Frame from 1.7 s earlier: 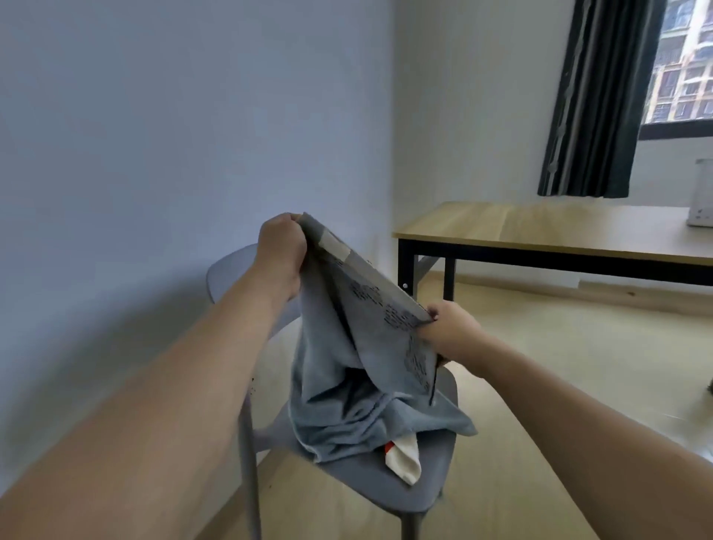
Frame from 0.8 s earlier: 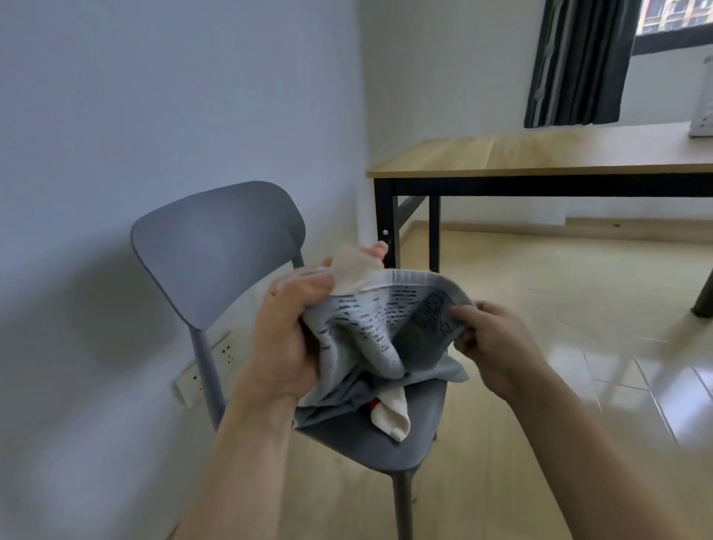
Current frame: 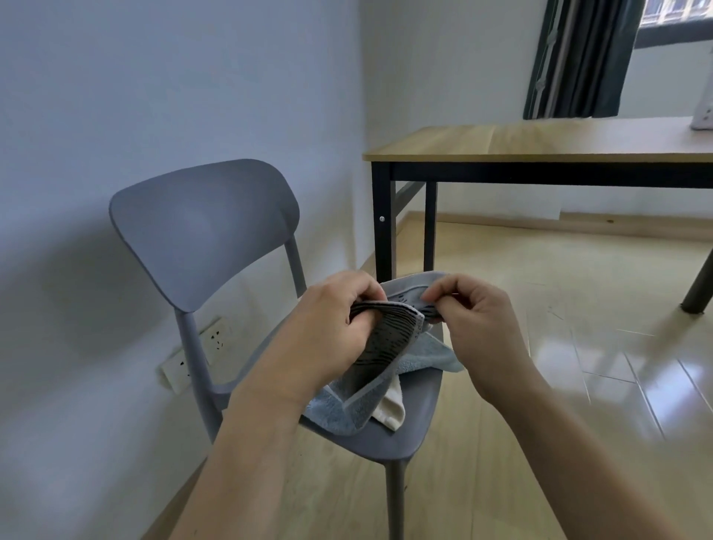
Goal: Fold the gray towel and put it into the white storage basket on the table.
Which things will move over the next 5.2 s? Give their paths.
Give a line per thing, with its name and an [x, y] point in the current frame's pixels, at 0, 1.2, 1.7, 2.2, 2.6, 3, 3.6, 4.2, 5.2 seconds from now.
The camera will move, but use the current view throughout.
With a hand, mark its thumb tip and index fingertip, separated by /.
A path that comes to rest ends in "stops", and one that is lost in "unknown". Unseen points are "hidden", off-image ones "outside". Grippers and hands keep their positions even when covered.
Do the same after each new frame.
gray towel with striped ends: [373, 356] [389, 352] [336, 292] outside hidden hidden hidden outside [388, 28]
left hand: [376, 308]/[389, 308] [364, 310]/[368, 335] [301, 95]/[310, 95] unknown
right hand: [440, 300]/[423, 299] [438, 283]/[426, 290] [429, 112]/[413, 105] unknown

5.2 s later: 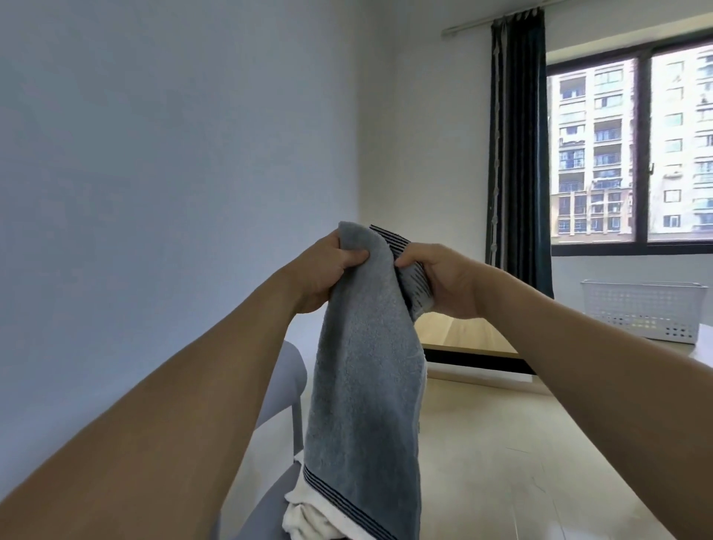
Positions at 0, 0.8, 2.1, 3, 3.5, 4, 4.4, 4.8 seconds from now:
gray towel with striped ends: [368, 367] [380, 359] [366, 413] [407, 438] [408, 445] [420, 436] [412, 456] [373, 418]
left hand: [370, 251]/[380, 240] [334, 418]/[341, 416] [321, 286]/[331, 306] [373, 349]/[382, 338] [355, 352]/[333, 350] [380, 352]/[371, 345] [373, 350]/[381, 343] [312, 314]/[320, 311]
right hand: [391, 267]/[380, 275] [422, 276]/[427, 268] [366, 339]/[380, 337] [418, 334]/[412, 328] [406, 331]/[409, 324] [429, 313]/[423, 308] [451, 355]/[435, 351] [414, 322]/[408, 319]

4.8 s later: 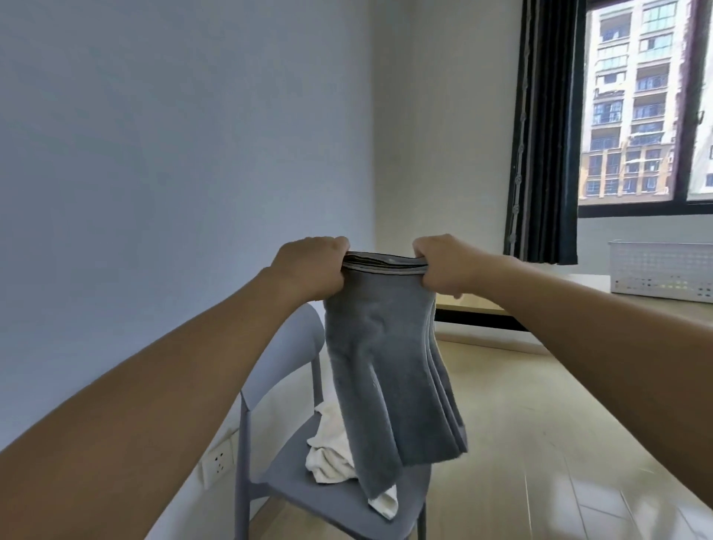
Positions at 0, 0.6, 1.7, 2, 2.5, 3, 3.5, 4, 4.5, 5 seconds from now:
gray towel with striped ends: [390, 367] [374, 407] [380, 477] [374, 474] [376, 450] [377, 443] [377, 486] [378, 492] [385, 495] [386, 494]
left hand: [329, 268]/[337, 265] [330, 302]/[340, 304] [360, 439]/[355, 439] [351, 436]/[351, 430] [351, 416]/[349, 410] [342, 437]/[351, 427] [337, 527]/[352, 519] [343, 521]/[366, 497] [331, 526]/[352, 511] [347, 523]/[360, 508]
right hand: [431, 276]/[426, 273] [419, 304]/[410, 302] [407, 454]/[408, 453] [394, 449]/[390, 444] [395, 424]/[395, 419] [400, 423]/[403, 418] [409, 525]/[399, 507] [403, 501]/[413, 502] [423, 513]/[430, 518] [413, 444]/[414, 458]

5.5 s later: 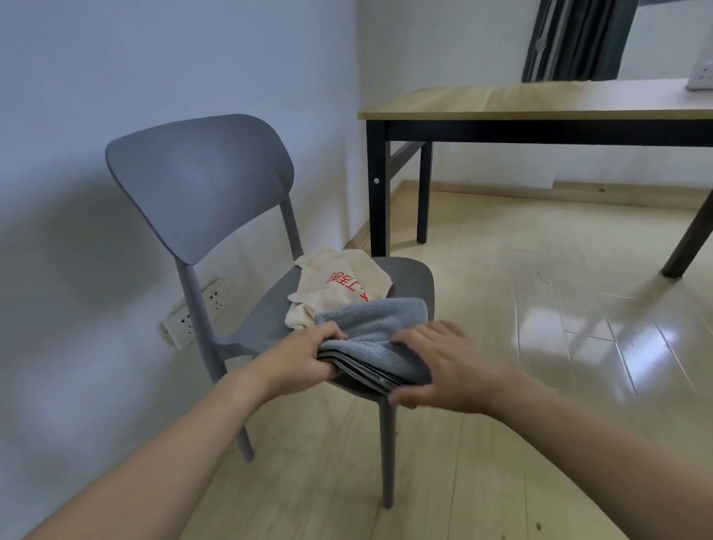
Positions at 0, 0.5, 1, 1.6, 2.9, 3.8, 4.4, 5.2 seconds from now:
gray towel with striped ends: [373, 340] [369, 333] [365, 331] [371, 336] [413, 229] outside outside outside
left hand: [341, 368]/[346, 353] [344, 332]/[348, 334] [336, 309]/[334, 311] [336, 309]/[315, 321] [377, 198]/[383, 211] outside outside outside
right hand: [390, 391]/[390, 343] [392, 354]/[399, 331] [394, 338]/[392, 319] [402, 309]/[415, 320] [441, 195]/[441, 212] outside outside outside

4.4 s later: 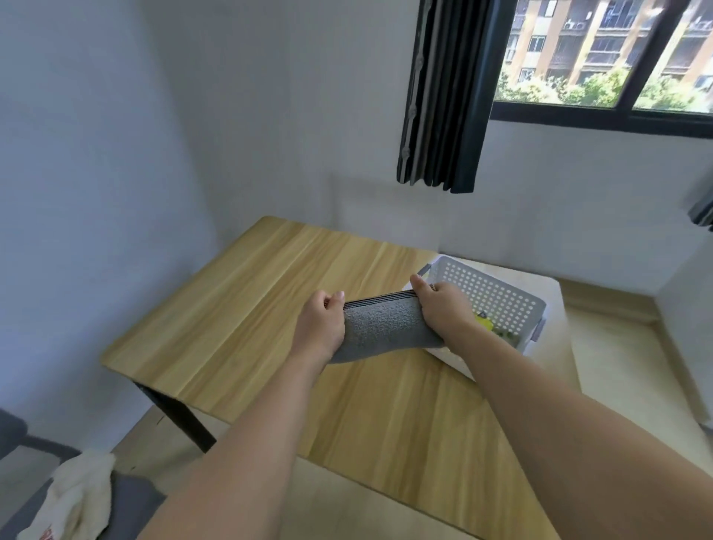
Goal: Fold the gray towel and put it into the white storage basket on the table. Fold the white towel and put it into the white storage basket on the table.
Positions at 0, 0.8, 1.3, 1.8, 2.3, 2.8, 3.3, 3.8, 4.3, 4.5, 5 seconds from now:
gray towel with striped ends: [384, 326] [499, 312] [501, 344] [513, 339] [509, 334] [509, 334] [509, 334] hidden hidden hidden hidden
white towel with red lettering: [76, 499] [76, 499] [76, 499] [76, 499] [76, 499] [76, 499] [76, 499] [76, 499] [76, 499] [76, 499] [79, 529]
left hand: [339, 288]/[334, 313] [486, 302]/[489, 307] [478, 336]/[477, 341] [481, 315]/[479, 318] [458, 295]/[443, 283] [327, 355]/[305, 330] outside outside outside outside outside
right hand: [415, 272]/[415, 303] [495, 269]/[499, 281] [510, 305]/[501, 311] [526, 299]/[520, 301] [509, 297]/[486, 279] [401, 346]/[388, 308] [106, 445]/[122, 389] outside outside outside outside

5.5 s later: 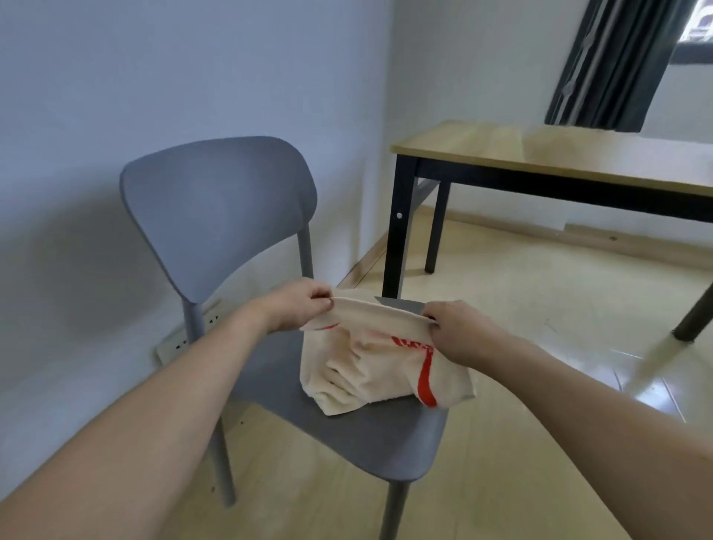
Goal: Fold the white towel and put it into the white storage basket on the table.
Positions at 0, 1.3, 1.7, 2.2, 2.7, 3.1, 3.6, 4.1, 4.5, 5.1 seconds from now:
white towel with red lettering: [373, 356] outside outside hidden hidden hidden hidden hidden outside outside

